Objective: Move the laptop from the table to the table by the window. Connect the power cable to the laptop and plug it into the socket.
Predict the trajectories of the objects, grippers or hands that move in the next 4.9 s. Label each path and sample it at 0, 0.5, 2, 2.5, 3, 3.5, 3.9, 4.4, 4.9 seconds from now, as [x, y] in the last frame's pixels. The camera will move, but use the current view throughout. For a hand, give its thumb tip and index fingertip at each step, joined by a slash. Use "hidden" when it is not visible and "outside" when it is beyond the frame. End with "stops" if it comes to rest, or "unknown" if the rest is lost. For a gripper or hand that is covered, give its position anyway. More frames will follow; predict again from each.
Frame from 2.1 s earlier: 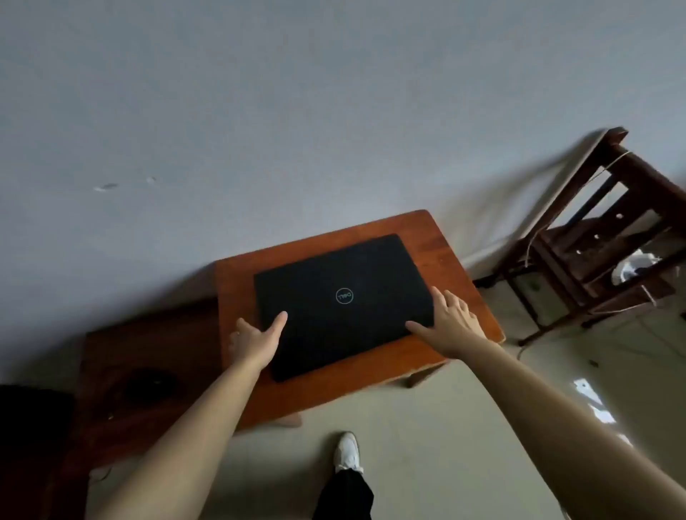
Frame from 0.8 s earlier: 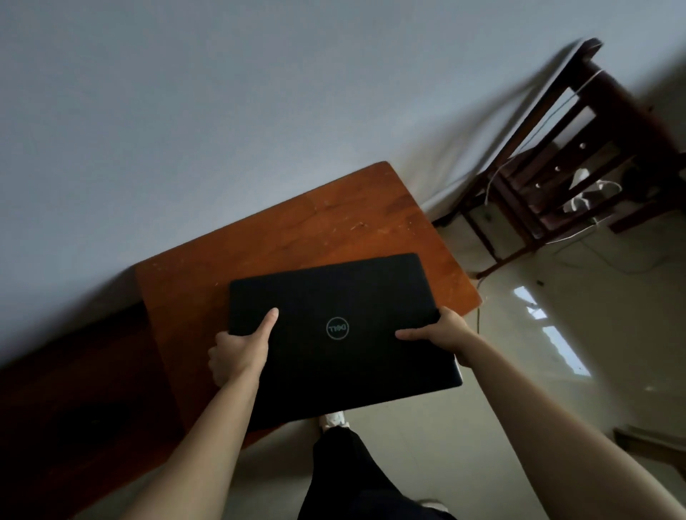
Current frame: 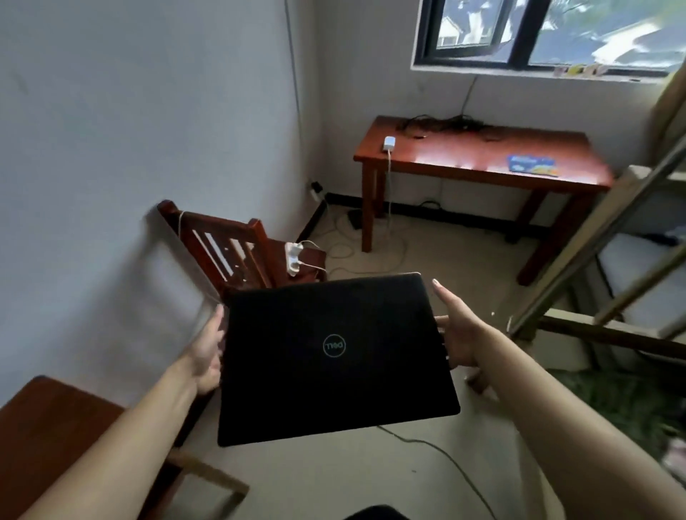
black Dell laptop: [336, 356] [410, 288] [486, 156] [468, 152] stops
left hand: [228, 308]/[247, 333] [341, 230]/[350, 253] [447, 119]/[445, 139] [436, 122]/[434, 137] [437, 125]/[437, 137] [445, 116]/[445, 129] [449, 115]/[448, 128] [454, 118]/[445, 117] [427, 127]/[424, 121]
right hand: [432, 280]/[413, 328] [504, 231]/[480, 262] [546, 119]/[529, 139] [515, 116]/[505, 135] [508, 122]/[499, 128] [509, 118]/[503, 132] [511, 117]/[505, 134] [488, 114]/[485, 121] [453, 126]/[463, 125]

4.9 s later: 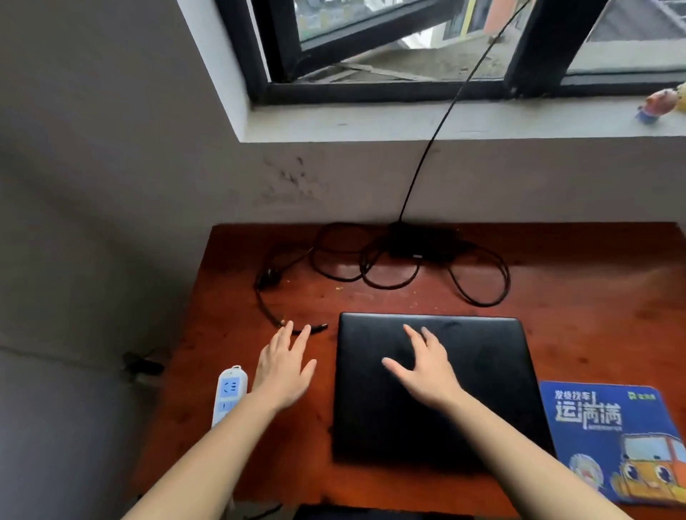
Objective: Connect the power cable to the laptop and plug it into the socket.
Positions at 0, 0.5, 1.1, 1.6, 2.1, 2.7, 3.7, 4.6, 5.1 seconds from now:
black laptop power cable with adapter: [370, 257] [367, 264] [365, 266] [365, 266] [365, 265] [365, 261] [365, 261] [357, 262] [351, 274]
left hand: [314, 354]/[303, 320] [306, 343]/[305, 329] [318, 332]/[321, 325] [321, 328]/[325, 322] [326, 325]/[329, 320] [303, 331]/[291, 297] [309, 338]/[291, 305] [306, 341]/[288, 305] [252, 406]/[197, 385]
right hand: [383, 360]/[409, 321] [352, 430]/[371, 342] [348, 430]/[370, 343] [347, 428]/[370, 343] [346, 428]/[372, 343] [347, 427]/[373, 342] [316, 259]/[308, 244] [317, 289]/[315, 288] [292, 350]/[284, 354]

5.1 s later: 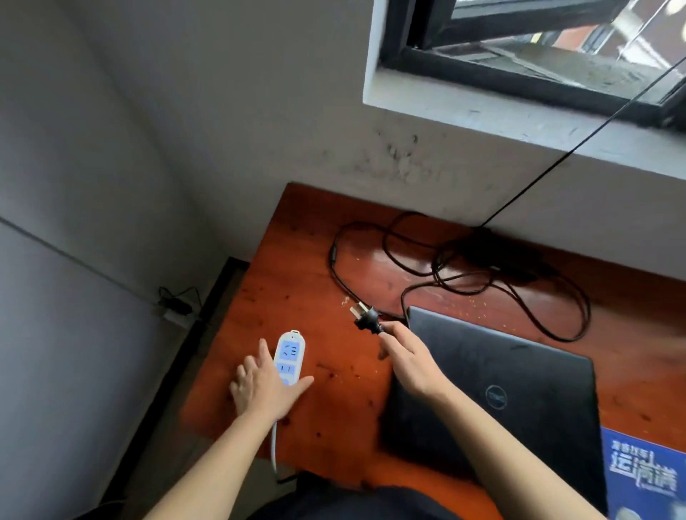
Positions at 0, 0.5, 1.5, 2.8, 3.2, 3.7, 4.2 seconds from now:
black laptop power cable with adapter: [437, 268] [434, 268] [441, 276] [447, 271] stops
white and blue power strip: [287, 361] [290, 340] [307, 336] [331, 322] [336, 328] [334, 318] [340, 331]
left hand: [315, 375]/[259, 340] [305, 368]/[282, 348] [317, 364]/[280, 315] [325, 359]/[312, 310] [330, 364]/[322, 323] [329, 349]/[321, 295] [347, 368]/[331, 318]
right hand: [381, 332]/[370, 335] [359, 332]/[346, 347] [339, 355]/[348, 333] [346, 329]/[361, 318] [346, 328]/[365, 329] [356, 332]/[363, 333] [366, 332]/[373, 296]

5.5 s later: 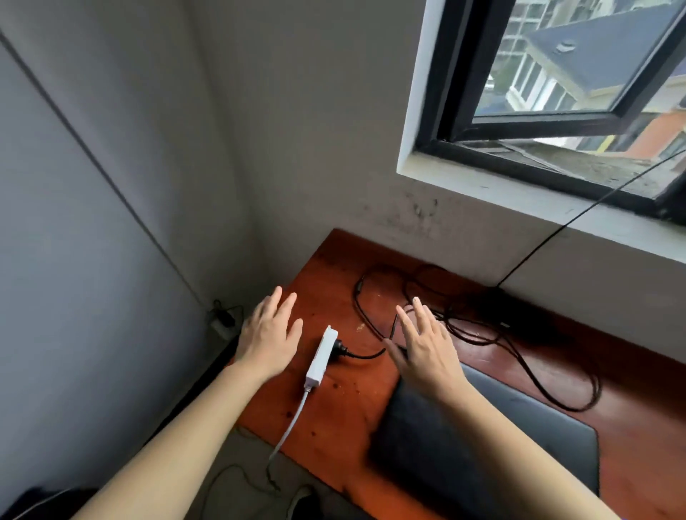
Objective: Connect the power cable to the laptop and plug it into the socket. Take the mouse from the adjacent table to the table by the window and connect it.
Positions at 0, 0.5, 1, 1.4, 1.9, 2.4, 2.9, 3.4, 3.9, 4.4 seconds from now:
left hand: [300, 320]/[292, 293] outside unknown
right hand: [386, 340]/[401, 310] [214, 473]/[211, 398] unknown

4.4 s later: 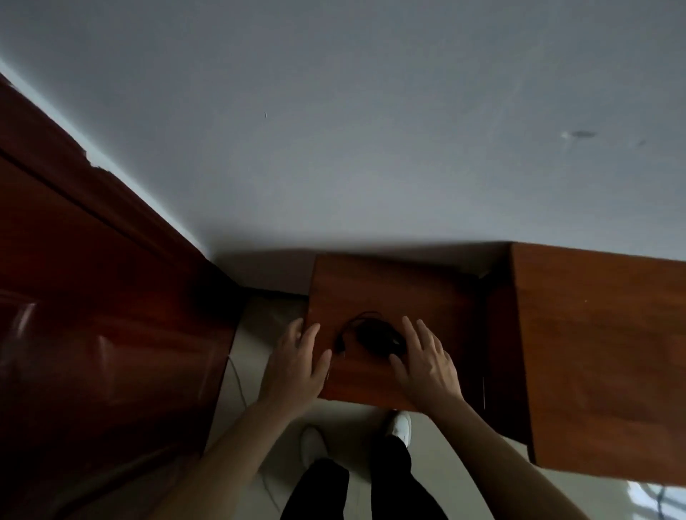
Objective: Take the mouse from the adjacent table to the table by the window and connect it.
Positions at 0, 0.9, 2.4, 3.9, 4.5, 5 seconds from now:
black wired mouse: [379, 338] [381, 344] outside hidden hidden hidden
left hand: [330, 347]/[317, 323] [352, 346]/[334, 339] outside unknown
right hand: [391, 353]/[409, 315] [386, 360]/[402, 319] outside unknown

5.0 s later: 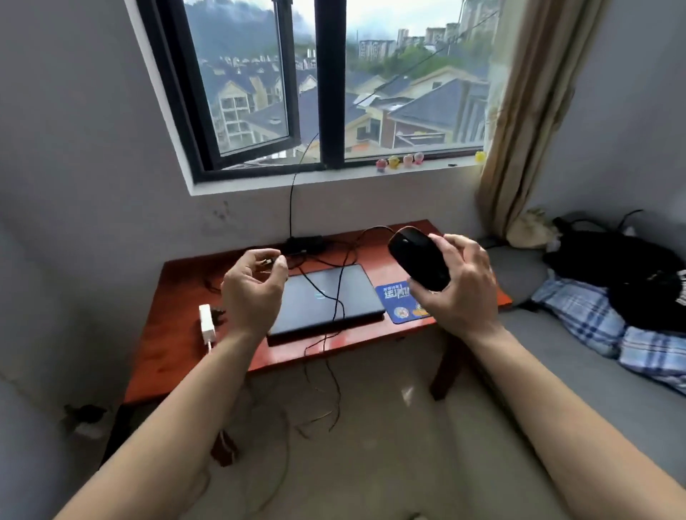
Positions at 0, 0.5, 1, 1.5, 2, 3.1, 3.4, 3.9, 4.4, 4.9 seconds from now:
black wired mouse: [419, 257] [433, 141] [434, 122] [405, 241] [406, 291] [407, 293] [407, 293] [407, 293] hidden hidden
left hand: [283, 257]/[283, 256] [345, 134]/[348, 132] [363, 117]/[362, 114] [352, 248]/[353, 242] [345, 292]/[345, 290] [302, 271]/[307, 260] [282, 271]/[286, 262] [241, 281]/[240, 277] [251, 303]/[248, 303] [245, 314]/[242, 319]
right hand: [414, 279]/[435, 237] [428, 153]/[443, 126] [427, 129]/[443, 110] [401, 242]/[410, 232] [399, 293]/[412, 289] [342, 264]/[338, 272] [318, 249]/[317, 256] [287, 272]/[289, 268] [268, 240]/[264, 239] [269, 270]/[271, 272]

